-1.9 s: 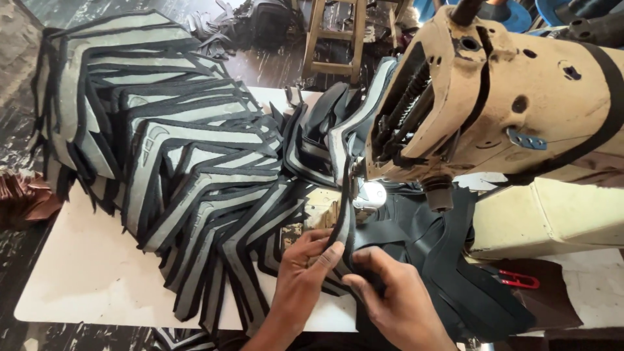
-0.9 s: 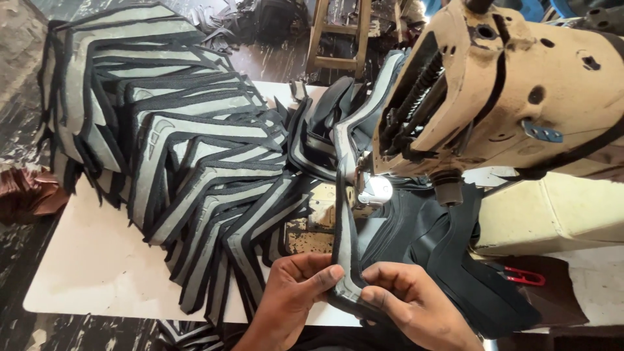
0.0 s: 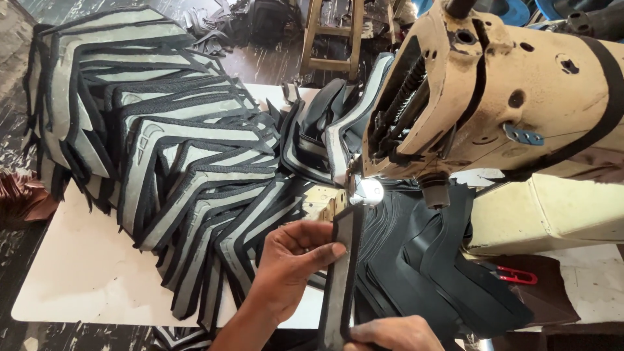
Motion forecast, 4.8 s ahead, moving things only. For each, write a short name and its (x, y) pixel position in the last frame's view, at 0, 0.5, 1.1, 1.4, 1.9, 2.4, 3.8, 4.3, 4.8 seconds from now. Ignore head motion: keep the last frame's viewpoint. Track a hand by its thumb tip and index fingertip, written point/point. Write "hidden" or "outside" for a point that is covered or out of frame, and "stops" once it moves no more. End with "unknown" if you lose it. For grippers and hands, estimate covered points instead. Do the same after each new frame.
grey and black V-shaped strap: (337, 297) (340, 294) (342, 244) (346, 218) (344, 191) (342, 185) (344, 149) stops
grey and black V-shaped strap: (226, 245) (226, 245) (226, 245) (226, 245) (226, 245) (226, 245) (237, 244) (252, 231) (344, 276)
plain black V-shaped strap: hidden hidden hidden hidden hidden hidden (423, 268) (411, 243) (354, 284)
left hand: (338, 251)/(335, 234) (346, 229)/(348, 203) (343, 212)/(337, 176) (337, 228)/(339, 206) (344, 200)/(345, 183) (334, 234)/(340, 219) (236, 244)/(242, 235) (273, 220)/(273, 233) (342, 261)/(349, 277)
right hand: outside/(354, 345) (354, 341)/(355, 325) (359, 269)/(355, 258) (362, 237)/(349, 227) (352, 227)/(347, 217) (340, 262)/(338, 259) (388, 277)/(402, 275) (423, 269)/(403, 270) (357, 305)/(359, 297)

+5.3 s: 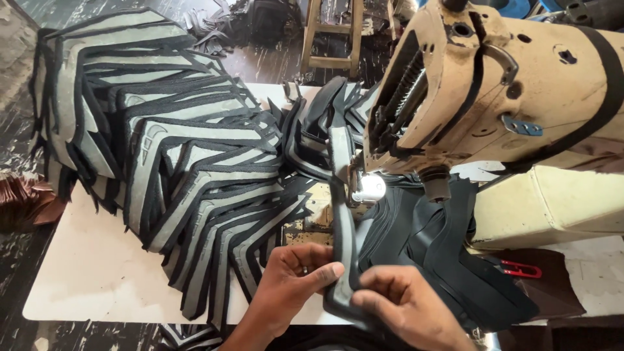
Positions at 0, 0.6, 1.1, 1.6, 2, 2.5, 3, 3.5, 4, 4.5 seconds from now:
grey and black V-shaped strap: (343, 273) (341, 292) (338, 279) (343, 230) (348, 199) (339, 196) (341, 164) (331, 125) stops
grey and black V-shaped strap: (240, 252) (240, 252) (240, 252) (240, 252) (240, 252) (240, 252) (240, 252) (240, 252) (243, 243) (331, 238)
plain black V-shaped strap: (351, 281) (351, 292) (349, 280) (353, 231) (354, 202) (352, 202) (350, 175) hidden hidden hidden
plain black V-shaped strap: hidden hidden hidden hidden hidden hidden hidden hidden (414, 257) (356, 246)
left hand: (340, 271)/(344, 261) (340, 243)/(337, 210) (340, 205)/(343, 183) (342, 226)/(345, 207) (343, 214)/(343, 199) (337, 228)/(342, 210) (336, 203)/(341, 197) (329, 167)/(327, 163) (248, 258)/(246, 247) (328, 244)/(343, 245)
right hand: (356, 300)/(351, 302) (357, 346)/(362, 347) (354, 319)/(352, 312) (358, 257)/(353, 250) (365, 211)/(361, 210) (346, 252)/(340, 243) (348, 230)/(337, 235) (364, 228)/(365, 234) (403, 268)/(408, 267) (369, 270)/(358, 254)

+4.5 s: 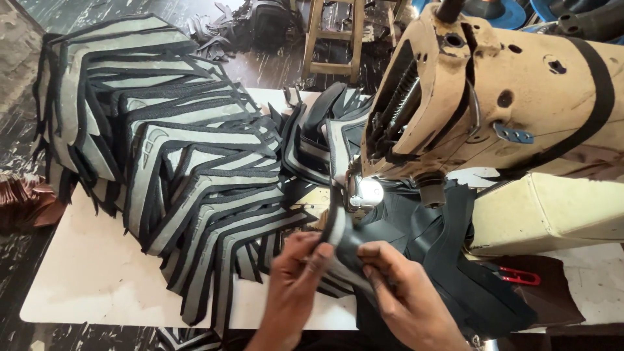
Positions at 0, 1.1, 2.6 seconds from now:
grey and black V-shaped strap: (330, 244) (332, 290) (337, 204)
plain black V-shaped strap: (355, 252) (343, 291) (350, 210)
left hand: (327, 250)/(341, 251) (339, 235)/(342, 220) (339, 206)/(341, 193)
right hand: (367, 276)/(357, 260) outside/(349, 344) (346, 235)/(341, 224)

